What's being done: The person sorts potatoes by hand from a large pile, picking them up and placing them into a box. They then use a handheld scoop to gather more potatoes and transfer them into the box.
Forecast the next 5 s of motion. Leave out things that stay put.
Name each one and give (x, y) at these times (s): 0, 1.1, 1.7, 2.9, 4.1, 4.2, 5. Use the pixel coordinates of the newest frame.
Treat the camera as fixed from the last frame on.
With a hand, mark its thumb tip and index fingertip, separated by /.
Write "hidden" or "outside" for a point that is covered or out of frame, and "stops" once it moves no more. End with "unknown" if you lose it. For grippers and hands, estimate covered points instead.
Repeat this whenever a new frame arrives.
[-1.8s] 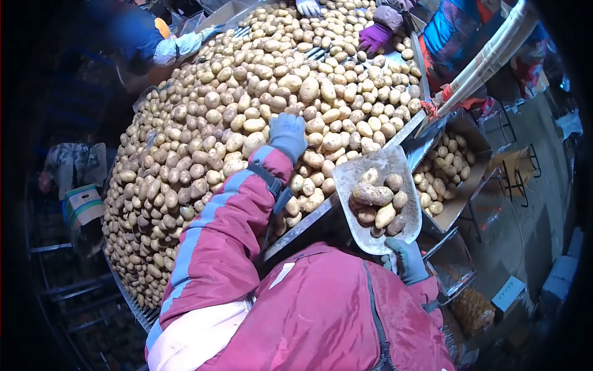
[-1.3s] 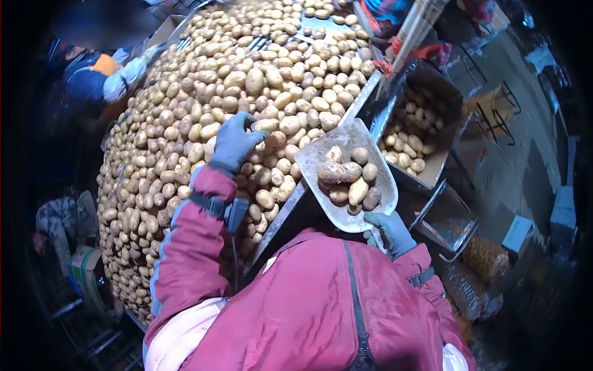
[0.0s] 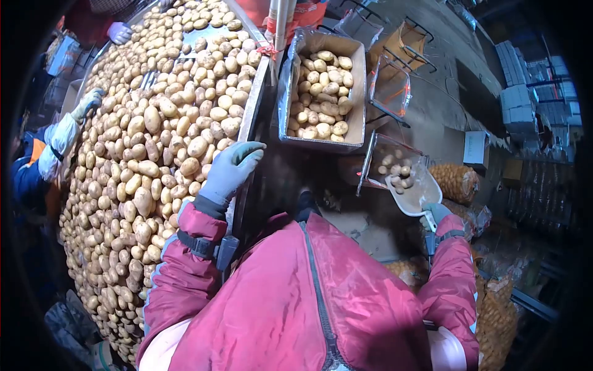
white plastic scoop: (414, 188) (253, 122) (229, 115) (253, 109) (351, 147) (359, 148) (395, 169)
pair of large potatoes: hidden hidden hidden hidden (284, 135) (299, 131) hidden
left hand: (260, 156)/(261, 148) (149, 155)/(130, 152) (169, 151)/(157, 143) (201, 112)/(201, 109) (292, 124)/(296, 116) (305, 116)/(313, 116) (387, 95)/(378, 90)
right hand: (425, 204)/(423, 214) (288, 145)/(287, 146) (268, 126)/(266, 128) (293, 125)/(287, 126) (354, 176)/(349, 179) (360, 177)/(354, 180) (387, 196)/(381, 200)

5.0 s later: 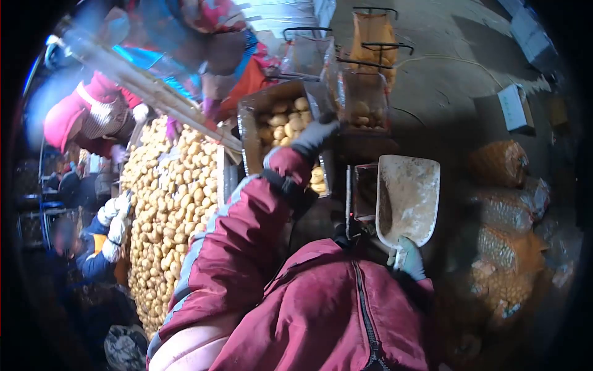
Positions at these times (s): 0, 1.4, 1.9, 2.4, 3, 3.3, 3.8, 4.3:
white plastic scoop: (408, 199) (206, 247) (208, 233) (206, 249) (181, 252) (170, 274) (202, 363) outside
small brown potato: hidden hidden hidden hidden (173, 258) (169, 285) (194, 367) outside
left hand: (346, 122)/(342, 119) (174, 283)/(163, 277) (157, 280)/(156, 279) (145, 266)/(147, 264) (151, 306)/(143, 309) (144, 318)/(141, 318) outside outside
right hand: (401, 237)/(396, 242) (207, 277)/(216, 278) (199, 252)/(209, 249) (191, 254)/(206, 248) (178, 264)/(190, 263) (171, 289)/(179, 285) (190, 363)/(196, 362) outside

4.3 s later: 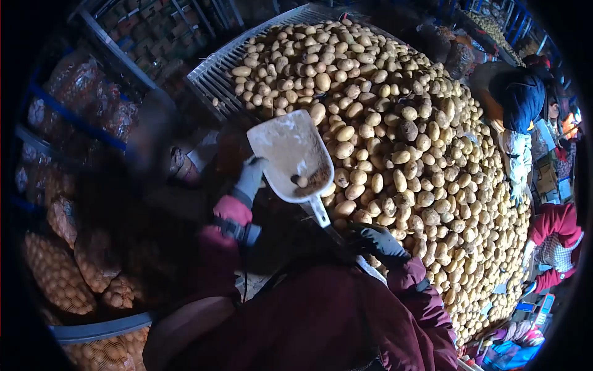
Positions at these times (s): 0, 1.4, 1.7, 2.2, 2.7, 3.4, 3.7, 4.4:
white plastic scoop: (291, 156) (258, 124) stops
round pinkish potato: hidden hidden hidden (408, 133) (415, 174) (418, 278) (425, 290) (429, 308)
left hand: (266, 159)/(267, 157) (299, 112)/(299, 102) (400, 201)/(407, 188) (401, 140)/(414, 129) (414, 154)/(417, 172) (425, 272)/(423, 268) (423, 209)/(432, 197) (438, 227)/(453, 218)
right hand: (361, 237)/(352, 229) (398, 232)/(385, 232) (408, 205)/(392, 205) (414, 236)/(408, 231) (428, 226)/(406, 231) (437, 269)/(423, 267) (432, 286)/(420, 287) (439, 300)/(427, 301)

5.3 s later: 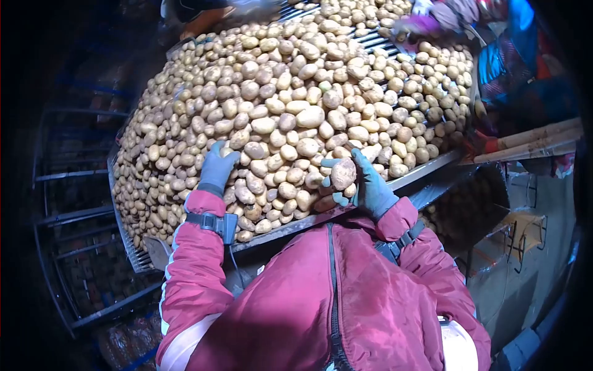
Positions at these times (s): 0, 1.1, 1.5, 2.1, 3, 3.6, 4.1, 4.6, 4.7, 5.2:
round pinkish potato: (343, 173) (386, 235) (420, 290) hidden hidden hidden hidden hidden hidden hidden
pair of round potatoes: (228, 152) (280, 163) (345, 197) (357, 222) (396, 264) (447, 266) hidden hidden hidden hidden
left hand: (235, 160)/(224, 145) (274, 146)/(300, 145) (352, 189)/(363, 186) (362, 222)/(372, 204) (308, 192)/(314, 180) (306, 159)/(303, 133) (309, 158)/(302, 131) (275, 148)/(256, 128) (277, 140)/(255, 121) (283, 134)/(270, 114)
right hand: (357, 151)/(328, 164) (397, 229)/(383, 220) (433, 289)/(424, 279) (382, 234)/(367, 222) (400, 262)/(404, 242) (458, 262)/(457, 255) (486, 223)/(480, 213) (325, 178)/(317, 162) (311, 167)/(304, 151) (329, 116)/(328, 108)

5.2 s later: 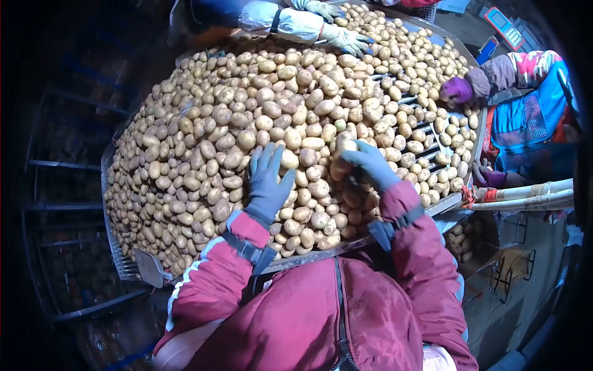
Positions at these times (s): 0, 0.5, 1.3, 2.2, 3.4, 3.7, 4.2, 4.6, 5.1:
oval yellow potato: (344, 156) (390, 226) (436, 282) hidden hidden hidden hidden hidden hidden
left hand: (294, 173)/(283, 150) (343, 131)/(351, 119) (418, 247)/(425, 226) (369, 209)/(374, 192) (332, 167)/(314, 143) (379, 180)/(379, 149) (302, 165)/(305, 152) (347, 197)/(348, 179) (319, 162)/(318, 152)
right hand: (345, 160)/(343, 151) (393, 203)/(384, 201) (455, 267)/(439, 265) (483, 253)/(476, 245) (353, 182)/(353, 161) (386, 172)/(386, 156) (396, 202)/(394, 195) (391, 176)/(389, 170) (360, 181)/(355, 176)

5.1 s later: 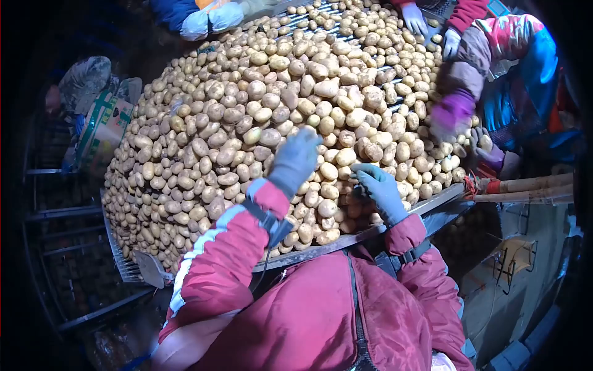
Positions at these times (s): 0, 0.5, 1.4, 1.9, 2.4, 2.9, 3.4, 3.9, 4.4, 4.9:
handful of small yellow potatoes: hidden hidden (339, 191) (330, 187) (344, 200) (352, 208) (350, 205) (382, 202) (446, 272) (531, 278)
left hand: (314, 155)/(314, 145) (257, 169)/(253, 154) (231, 114)/(219, 101) (302, 174)/(296, 147) (258, 160)/(241, 134) (262, 116)/(257, 103) (258, 123)/(264, 107) (390, 220)/(397, 189) (427, 243)/(440, 229) (419, 236)/(428, 225)
right hand: (359, 173)/(353, 168) (301, 130)/(304, 116) (340, 167)/(327, 177) (335, 163)/(320, 168) (351, 177)/(333, 183) (362, 188)/(346, 191) (367, 184)/(345, 184) (390, 182)/(373, 171) (452, 269)/(451, 261) (508, 281)/(510, 275)

